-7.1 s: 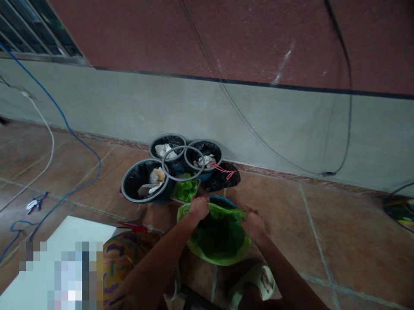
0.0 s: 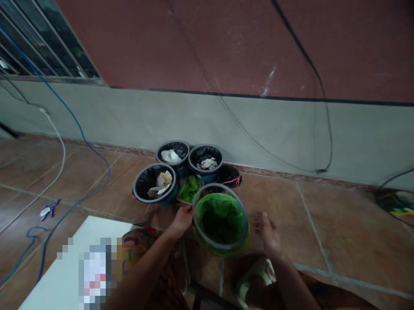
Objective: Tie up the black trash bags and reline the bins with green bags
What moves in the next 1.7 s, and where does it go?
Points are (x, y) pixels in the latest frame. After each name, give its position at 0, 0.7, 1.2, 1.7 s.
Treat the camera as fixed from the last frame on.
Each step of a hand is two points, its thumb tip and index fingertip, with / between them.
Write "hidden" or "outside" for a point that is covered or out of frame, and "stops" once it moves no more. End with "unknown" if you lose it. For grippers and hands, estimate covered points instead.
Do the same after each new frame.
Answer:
gray bin rim ring: (220, 216) (225, 224) stops
left hand: (197, 210)/(195, 215) (203, 218)/(202, 222) (198, 219)/(199, 223) (196, 221)/(198, 222)
right hand: (262, 214)/(254, 216) (252, 225)/(253, 226) unknown

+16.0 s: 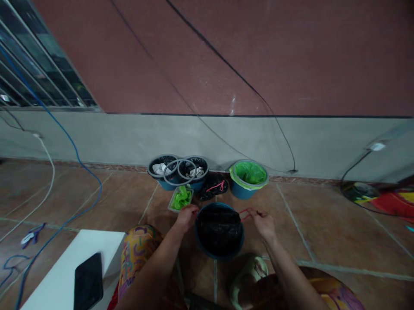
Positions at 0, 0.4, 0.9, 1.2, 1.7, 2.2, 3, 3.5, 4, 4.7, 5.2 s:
left hand: (199, 209)/(198, 212) (213, 212)/(213, 212) (220, 203)/(220, 202) (220, 214)/(222, 200) (223, 206)/(222, 214) (223, 206)/(219, 216) (224, 198)/(223, 210) (225, 192)/(222, 196) (216, 211)/(219, 211) (224, 212)/(223, 216) (223, 207)/(222, 216)

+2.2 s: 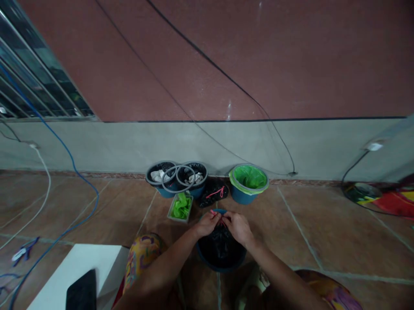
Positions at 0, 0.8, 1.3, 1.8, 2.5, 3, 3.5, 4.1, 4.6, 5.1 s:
left hand: (224, 214)/(220, 224) (224, 205)/(223, 217) (225, 199)/(222, 203) (217, 218)/(219, 219) (225, 220)/(224, 224) (223, 214)/(222, 223) (219, 221)/(220, 222) (220, 219)/(219, 220) (221, 219)/(220, 225) (214, 220)/(214, 224)
right hand: (224, 218)/(221, 221) (218, 222)/(216, 218) (211, 225)/(210, 225) (219, 211)/(221, 222) (216, 211)/(218, 217) (217, 212)/(216, 209) (222, 226)/(224, 234) (220, 219)/(217, 220) (225, 216)/(224, 219) (229, 217)/(234, 224)

